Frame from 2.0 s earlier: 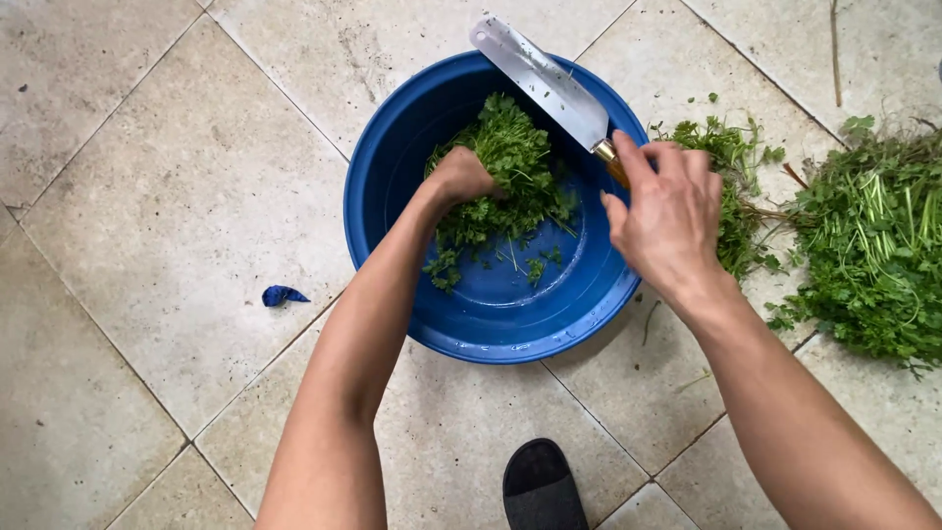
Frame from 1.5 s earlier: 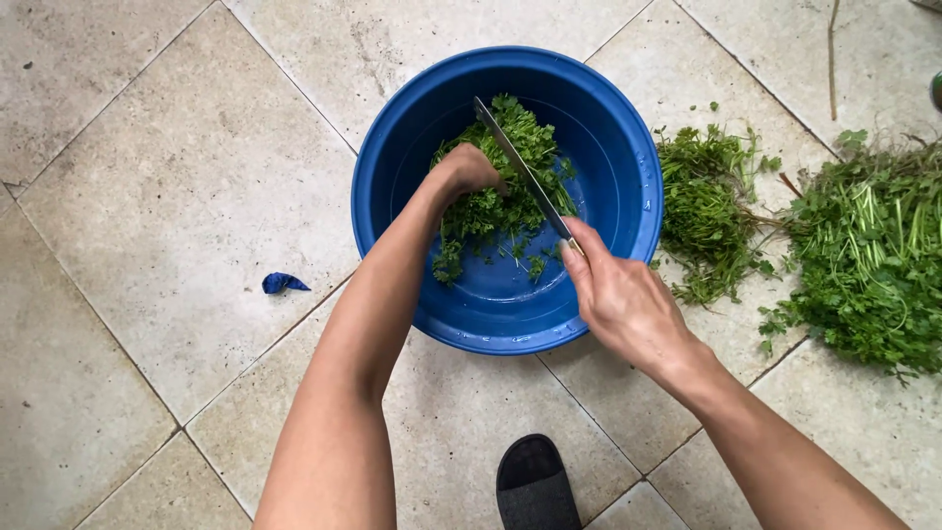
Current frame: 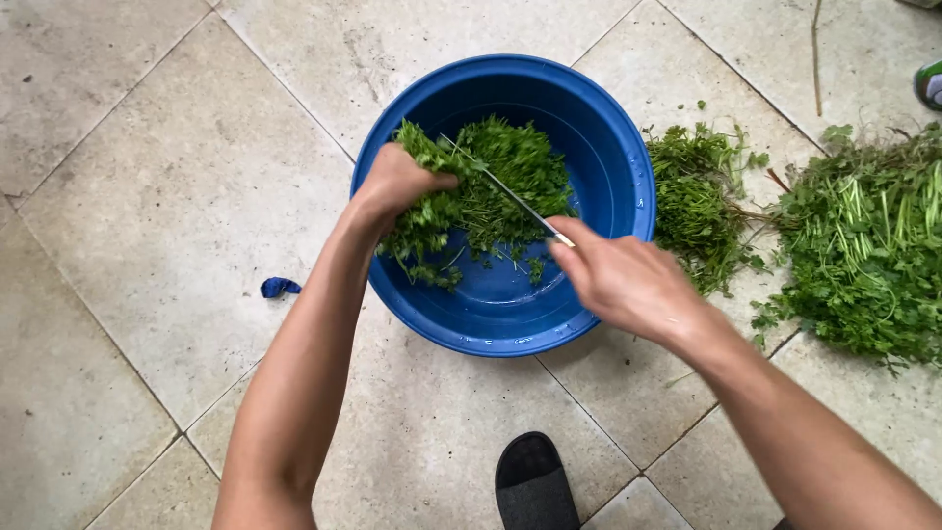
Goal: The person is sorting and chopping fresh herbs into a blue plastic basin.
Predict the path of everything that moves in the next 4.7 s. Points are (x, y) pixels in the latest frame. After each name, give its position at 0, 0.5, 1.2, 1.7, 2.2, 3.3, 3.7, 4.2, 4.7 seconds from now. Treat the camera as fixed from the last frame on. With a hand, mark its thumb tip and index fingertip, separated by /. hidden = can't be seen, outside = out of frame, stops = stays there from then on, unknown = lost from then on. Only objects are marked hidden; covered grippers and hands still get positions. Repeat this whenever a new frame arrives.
cleaver with wooden handle: (537, 218) (576, 135) (582, 137) (582, 137) (576, 129) (549, 199) (548, 218) (591, 242) (745, 168)
handful of leafy green herbs: (427, 199) (460, 225) (489, 232) (483, 198) (483, 180) (512, 178) (505, 177) (498, 210) (506, 218)
left hand: (456, 185)/(451, 166) (492, 223)/(495, 209) (524, 253)/(472, 142) (523, 229)/(513, 227) (493, 205)/(476, 205) (517, 197)/(506, 197) (507, 186)/(500, 182) (481, 232)/(444, 195) (556, 216)/(559, 170)
right hand: (554, 251)/(557, 226) (587, 184)/(615, 143) (479, 192)/(503, 199) (476, 152)/(508, 166) (577, 190)/(587, 130) (565, 239)/(567, 215) (560, 242)/(563, 229) (609, 276)/(605, 235) (766, 223)/(764, 181)

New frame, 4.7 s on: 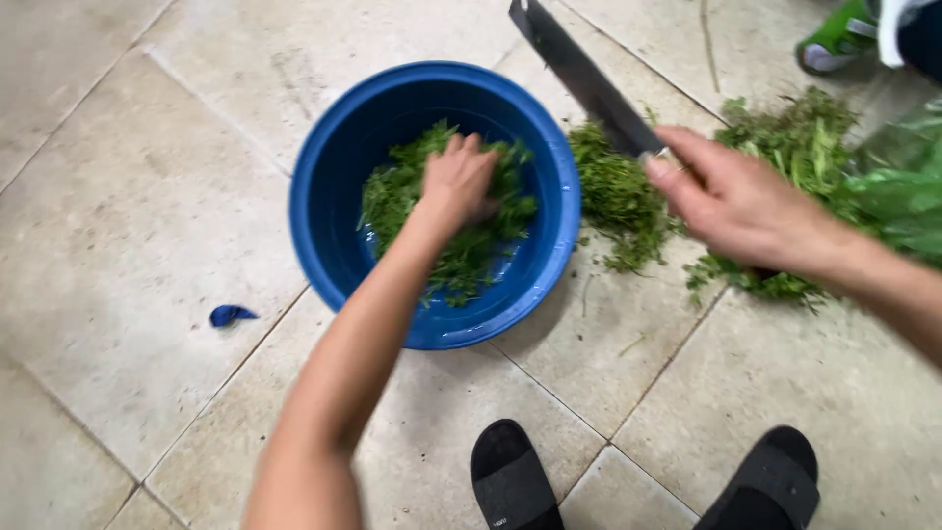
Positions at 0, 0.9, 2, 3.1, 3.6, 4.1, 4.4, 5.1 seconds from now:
cleaver with wooden handle: (621, 121) outside outside stops
large bunch of cilantro: (787, 177) (787, 177) (790, 191) (667, 213) (594, 206) (608, 214) (640, 213) (664, 214)
brown straw ties: (676, 186) (676, 186) (676, 186) (676, 186) (744, 213) (812, 47) (840, 42) (840, 42)
left hand: (490, 201)/(487, 158) (669, 181)/(652, 172) (810, 156)/(734, 184) (665, 188)/(662, 192) (581, 196)/(603, 189) (590, 184)/(619, 174) (622, 190)/(655, 181) (646, 199)/(674, 195)
right hand: (653, 171)/(652, 138) outside (824, 166)/(805, 180) (807, 175)/(826, 130) (787, 207)/(761, 205) (805, 48)/(797, 46) (804, 160)/(796, 141) (810, 178)/(793, 170)

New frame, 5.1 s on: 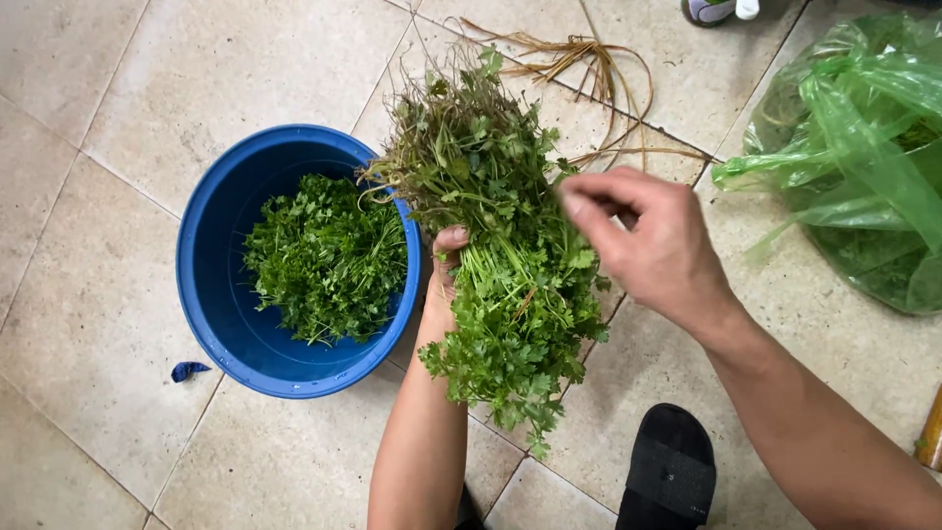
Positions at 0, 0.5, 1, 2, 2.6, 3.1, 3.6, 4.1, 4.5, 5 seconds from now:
large bunch of cilantro: (497, 243) (520, 249) (519, 230) (512, 231) (547, 244) (562, 237) (590, 218) (591, 191) (605, 195) (632, 202)
left hand: (464, 237)/(511, 219) (491, 247)/(523, 234) (492, 226)/(504, 216) (489, 228)/(503, 212) (541, 225)/(556, 212) (550, 225)/(563, 210) (594, 227)/(583, 207) (595, 215)/(564, 179) (600, 197)/(585, 137) (601, 155)/(575, 134)
right hand: (571, 211)/(563, 201) (555, 155)/(556, 132) (617, 240)/(609, 242) (579, 264)/(591, 262) (569, 212)/(564, 191) (554, 218)/(554, 184) (559, 221)/(689, 95) (603, 212)/(622, 147) (620, 165)/(609, 145) (655, 165)/(642, 153)

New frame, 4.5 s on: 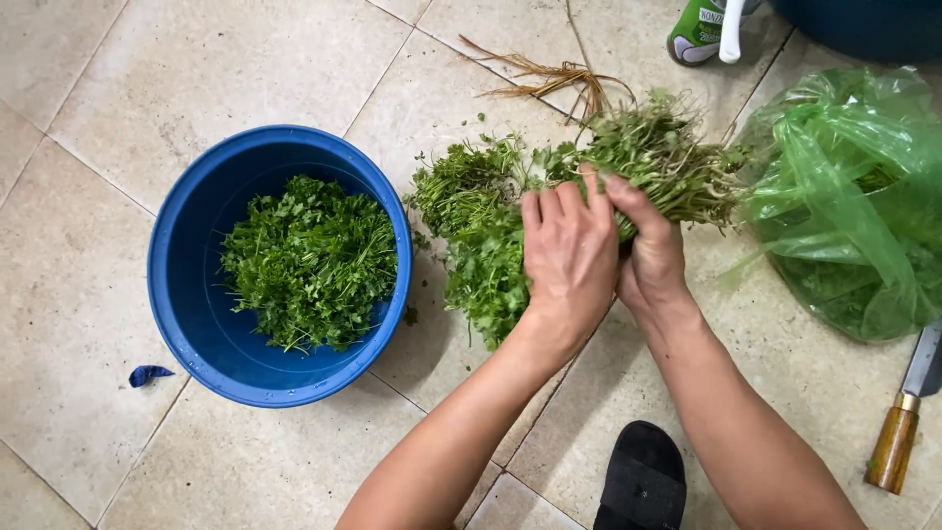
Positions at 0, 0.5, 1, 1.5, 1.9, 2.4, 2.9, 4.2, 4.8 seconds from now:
large bunch of cilantro: (596, 221) (619, 228) (624, 231) (614, 233) (599, 247) (623, 241) (621, 261) (574, 238) (286, 127)
left hand: (591, 222)/(580, 164) (597, 183)/(571, 161) (587, 187)/(565, 196) (646, 262)/(608, 195) (620, 281)/(617, 238) (648, 243)/(637, 228) (645, 258)/(646, 247) (577, 240)/(597, 227) (324, 131)/(341, 120)
right hand: (612, 193)/(601, 173) (642, 195)/(630, 182) (646, 198)/(628, 184) (632, 218)/(614, 204) (616, 227)/(595, 221) (641, 137)/(701, 54) (527, 177)/(534, 163) (599, 249)/(596, 211) (706, 251)/(739, 184)

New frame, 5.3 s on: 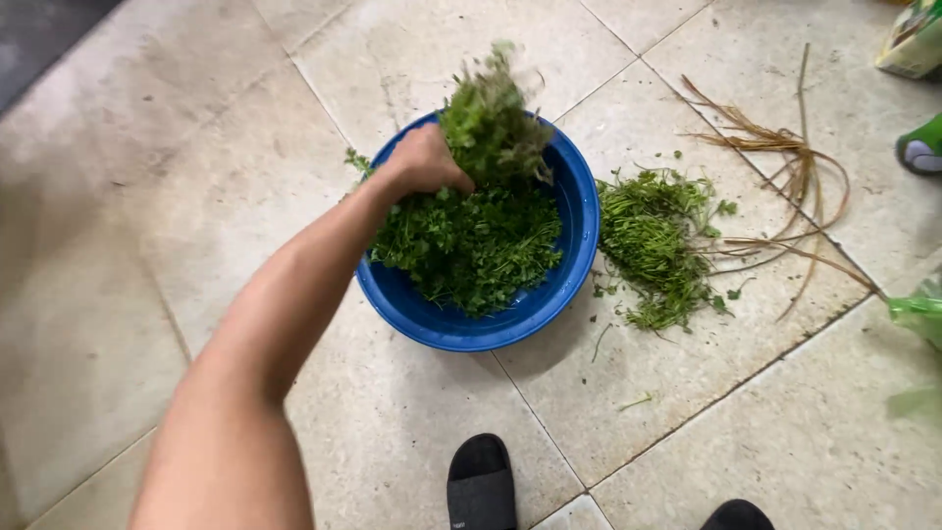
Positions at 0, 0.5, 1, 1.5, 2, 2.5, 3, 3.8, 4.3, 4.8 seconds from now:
cleaver with wooden handle: hidden hidden (909, 335) (866, 324) (828, 307) (706, 252) (691, 259) (677, 266) (685, 255) (688, 257)
large bunch of cilantro: (464, 169) (455, 202) (528, 134) (658, 286) (633, 199) (619, 233) (613, 235) (614, 243) (581, 268) (525, 233)
left hand: (468, 189)/(439, 165) (468, 226)/(461, 183) (533, 172)/(517, 149) (673, 317)/(661, 280) (636, 230)/(615, 214) (629, 261)/(609, 226) (626, 259)/(608, 232) (624, 260)/(605, 242) (626, 273)/(605, 235) (543, 250)/(541, 185)

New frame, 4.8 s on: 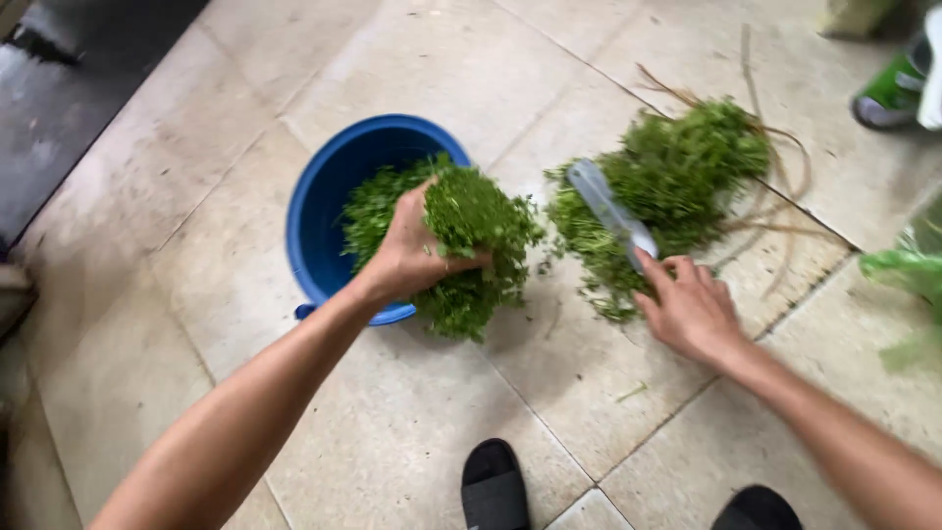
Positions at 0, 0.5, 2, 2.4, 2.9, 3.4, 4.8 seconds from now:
cleaver with wooden handle: (633, 243) (554, 248) stops
blue plastic basin: (383, 218) (389, 221) (426, 250) stops
large bunch of cilantro: (471, 243) (305, 239) (376, 250) (381, 244) (383, 243) (395, 246) (404, 239)
left hand: (490, 256)/(479, 198) (318, 223)/(305, 210) (370, 229)/(376, 207) (384, 225)/(382, 209) (378, 221)/(379, 206) (411, 247)/(396, 212) (424, 268)/(430, 232)
right hand: (637, 295)/(638, 244) (458, 243)/(478, 184) (429, 277)/(437, 265) (444, 264)/(433, 248) (443, 248)/(447, 240) (450, 243)/(509, 125) (388, 197)/(421, 129)

